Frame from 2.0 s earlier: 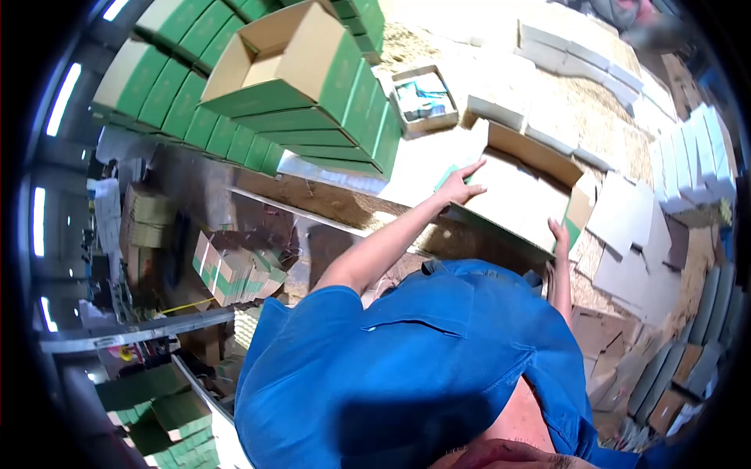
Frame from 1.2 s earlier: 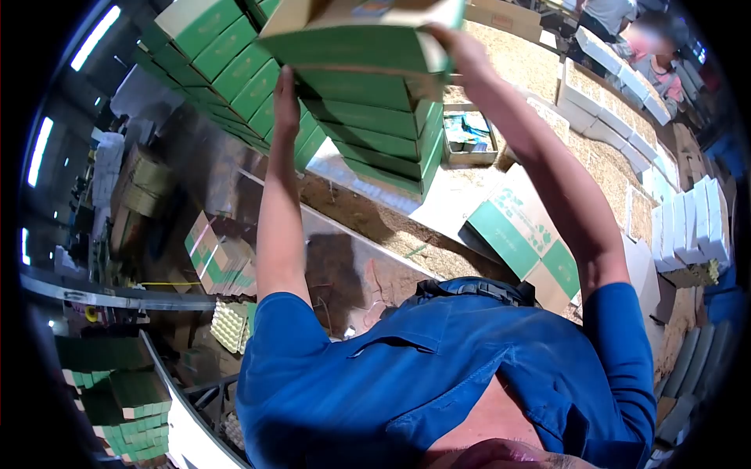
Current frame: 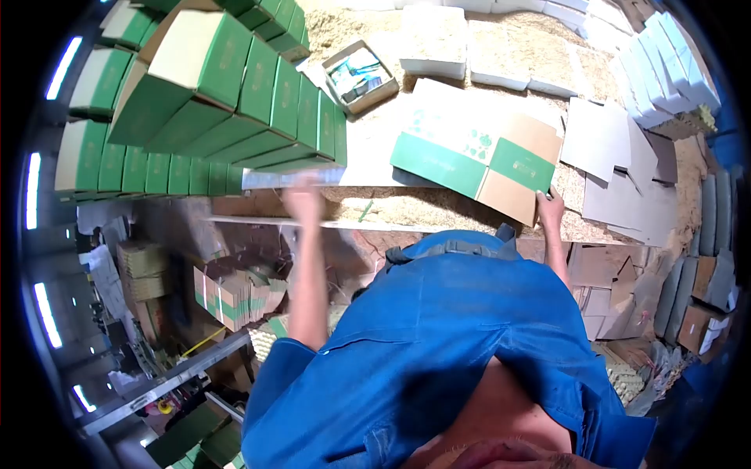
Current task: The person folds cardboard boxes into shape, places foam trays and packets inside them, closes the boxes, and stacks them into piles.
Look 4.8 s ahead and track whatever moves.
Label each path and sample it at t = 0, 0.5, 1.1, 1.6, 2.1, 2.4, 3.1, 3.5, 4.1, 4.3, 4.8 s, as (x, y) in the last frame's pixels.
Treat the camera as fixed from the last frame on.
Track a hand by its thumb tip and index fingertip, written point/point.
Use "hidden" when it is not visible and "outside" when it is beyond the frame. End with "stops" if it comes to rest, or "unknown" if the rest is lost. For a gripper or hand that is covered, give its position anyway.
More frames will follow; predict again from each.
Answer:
green cardboard box: (475, 152) (485, 151) (489, 137) (497, 120) (499, 130) (500, 128) (492, 132) (494, 130) (473, 157) stops
left hand: (310, 185)/(305, 178) (405, 166)/(398, 152) (411, 146)/(410, 134) (416, 122)/(411, 122) (449, 116)/(443, 90) (478, 172)/(469, 134) (470, 139)/(451, 103) (460, 126)/(450, 97) (395, 125)/(409, 139) (411, 125)/(419, 137) (424, 155)/(406, 130)
right hand: (538, 191)/(545, 184) (552, 179)/(568, 166) (586, 132)/(599, 122) (578, 116)/(582, 108) (563, 120)/(562, 100) (537, 112)/(547, 104) (531, 162)/(525, 152) (524, 179)/(540, 160) (521, 166)/(532, 140) (500, 97)/(515, 103) (455, 47)/(470, 55)

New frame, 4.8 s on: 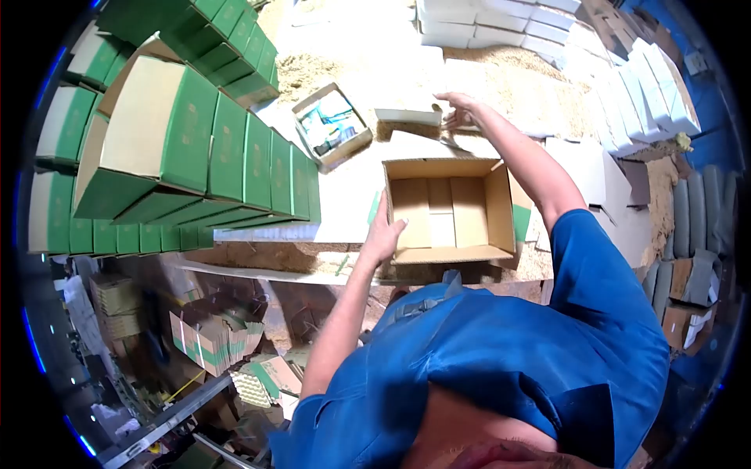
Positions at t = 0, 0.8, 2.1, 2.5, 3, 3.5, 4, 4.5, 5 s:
white foam tray with husk filling: (410, 84) (469, 81) (435, 204) (442, 207) (442, 207) hidden hidden hidden hidden
flat cardboard sheet: (581, 170) (581, 170) (581, 170) (581, 170) (591, 189) (455, 208) (445, 210) stops
left hand: (404, 220)/(384, 191) (402, 218)/(386, 188) (390, 209)/(386, 200) (394, 207)/(387, 193) (396, 206)/(392, 195) (389, 199)/(384, 193) (401, 207)/(383, 185) (321, 146)/(321, 145) (323, 147)/(325, 146)
right hand: (434, 95)/(448, 100) (524, 100)/(514, 98) (481, 176)/(465, 159) (563, 215)/(569, 187) (590, 196)/(587, 188) (511, 206)/(513, 212) (470, 235)/(474, 208) (453, 247)/(455, 238) (454, 240)/(457, 232)

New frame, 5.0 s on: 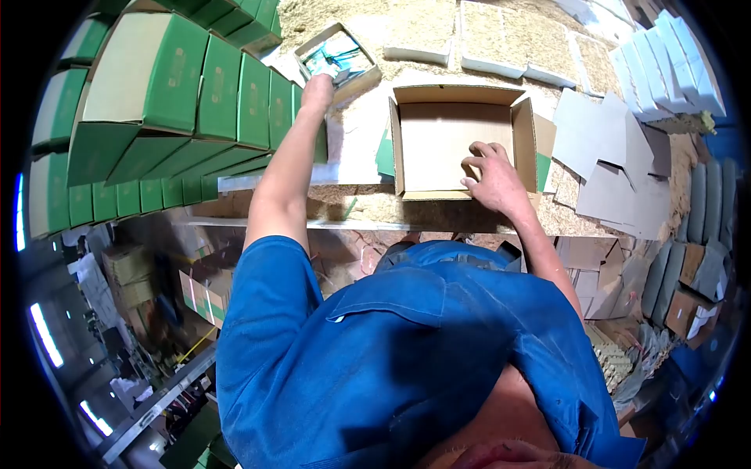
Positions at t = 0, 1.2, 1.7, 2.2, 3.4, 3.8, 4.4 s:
green cardboard box: (462, 142) (460, 140) (460, 141) (449, 142) outside (88, 121) (78, 118)
small printed packet: (336, 77) (327, 65) (442, 153) hidden hidden hidden hidden
left hand: (328, 86)/(330, 85) (322, 67)/(316, 67) (435, 158)/(446, 142) (428, 167)/(420, 135) (78, 182)/(80, 166) (93, 208)/(97, 190) (82, 211)/(85, 181)
right hand: (469, 180)/(472, 172) (468, 182)/(471, 176) (494, 172)/(490, 161) (484, 158)/(506, 123) unknown

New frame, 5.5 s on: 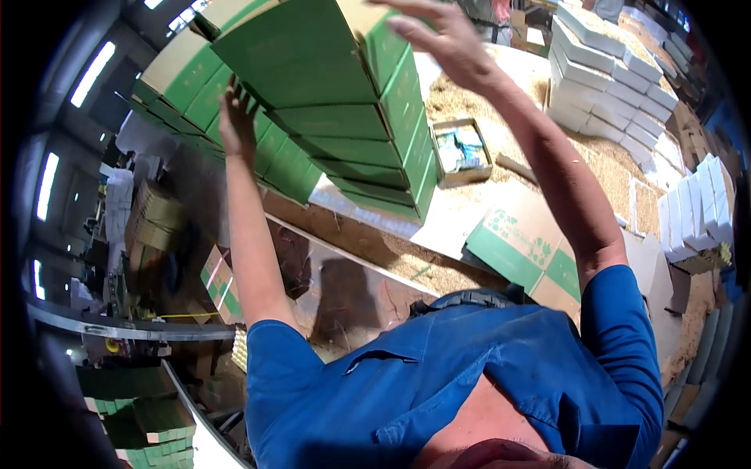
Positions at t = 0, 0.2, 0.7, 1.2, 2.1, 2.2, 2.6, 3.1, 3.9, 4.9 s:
green cardboard box: (528, 249) (528, 249) (540, 248) (563, 239) (573, 236) (574, 238) (573, 231) (578, 244) (575, 241) (578, 268)
left hand: (218, 94)/(236, 75) (237, 165)/(254, 149) (480, 243)/(475, 230) (483, 243)/(481, 236) (510, 219)/(506, 218) (518, 227)/(511, 222) (524, 197)/(521, 195) (558, 227)/(544, 215) (547, 250)/(543, 206) (552, 194)/(550, 203)
right hand: (392, 23)/(376, 2) (545, 111)/(545, 95) (577, 279)/(589, 273) (618, 271)/(626, 266) (626, 237)/(641, 230) (626, 244)/(640, 233) (620, 246)/(629, 217) (623, 240)/(624, 223) (627, 216)/(628, 204) (621, 263)/(630, 255)

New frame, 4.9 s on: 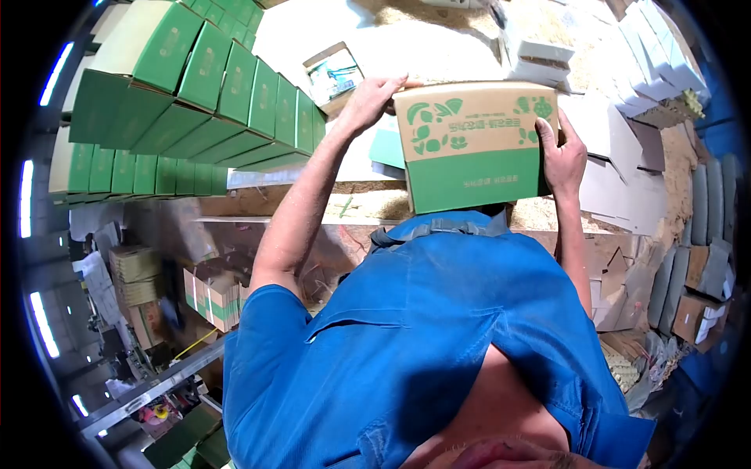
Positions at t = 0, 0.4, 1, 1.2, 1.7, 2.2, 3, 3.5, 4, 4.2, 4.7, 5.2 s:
green cardboard box: (475, 147) (461, 139) (460, 132) (460, 135) (460, 133) (459, 135) (451, 161) (459, 133) (480, 133) (480, 133) (475, 129) (465, 125)
white foam tray with husk filling: (537, 32) (537, 32) (537, 32) (530, 30) (541, 42) (543, 48) (481, 125) (458, 128) (461, 130) (461, 129) (463, 134) (455, 139)
left hand: (404, 77)/(415, 86) (385, 108)/(399, 125) (412, 127)/(413, 118) (410, 128)/(409, 119) (411, 128)/(410, 112) (410, 127)/(408, 110) (413, 113)/(413, 115) (401, 111)/(409, 119) (440, 149)/(450, 115) (442, 154)/(455, 117) (448, 160)/(457, 125) (451, 157)/(459, 122)
right hand: (533, 124)/(548, 111) (521, 155)/(518, 128) (551, 54)/(552, 66) (549, 39)/(552, 48) (566, 59)/(560, 65) (566, 69)/(563, 70) (530, 129)/(520, 128) (501, 130)/(498, 132) (501, 131)/(513, 125) (505, 138)/(507, 126) (567, 176)/(579, 147) (572, 160)/(573, 146)

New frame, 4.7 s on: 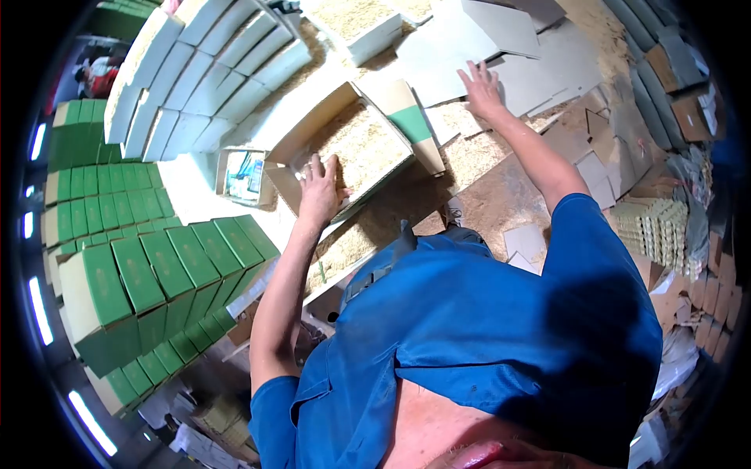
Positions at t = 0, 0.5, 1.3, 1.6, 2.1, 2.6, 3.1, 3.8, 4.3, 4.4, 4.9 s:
green cardboard box: (341, 152) (331, 157) (324, 161) (324, 161) (324, 161) (332, 162) (335, 158) (339, 155) (333, 177) (338, 164) (42, 187)
flat cardboard sheet: (522, 82) (496, 92) (405, 28) (333, 134) (309, 175) (325, 176) (335, 166) (343, 161) (352, 173) (350, 153) hidden
small printed packet: hidden hidden (257, 196) (251, 199) (247, 202) (240, 181) hidden hidden (344, 182) (344, 163) hidden
left hand: (350, 191)/(332, 157) (346, 189)/(330, 154) (259, 198)/(258, 197) (263, 201)/(258, 203) (250, 199)/(248, 204) (242, 197)/(239, 202) (296, 193)/(280, 168) (331, 185)/(308, 165) (299, 222)/(292, 204) (273, 246)/(268, 230) (103, 370)/(101, 364)
right hand: (474, 103)/(462, 69) (464, 86)/(455, 73) (493, 61)/(491, 64) (413, 105)/(415, 109) (366, 154)/(364, 120) (366, 177)/(366, 162) (417, 118)/(409, 109) (363, 144)/(367, 118) (381, 159)/(381, 154) (377, 153)/(377, 148) unknown

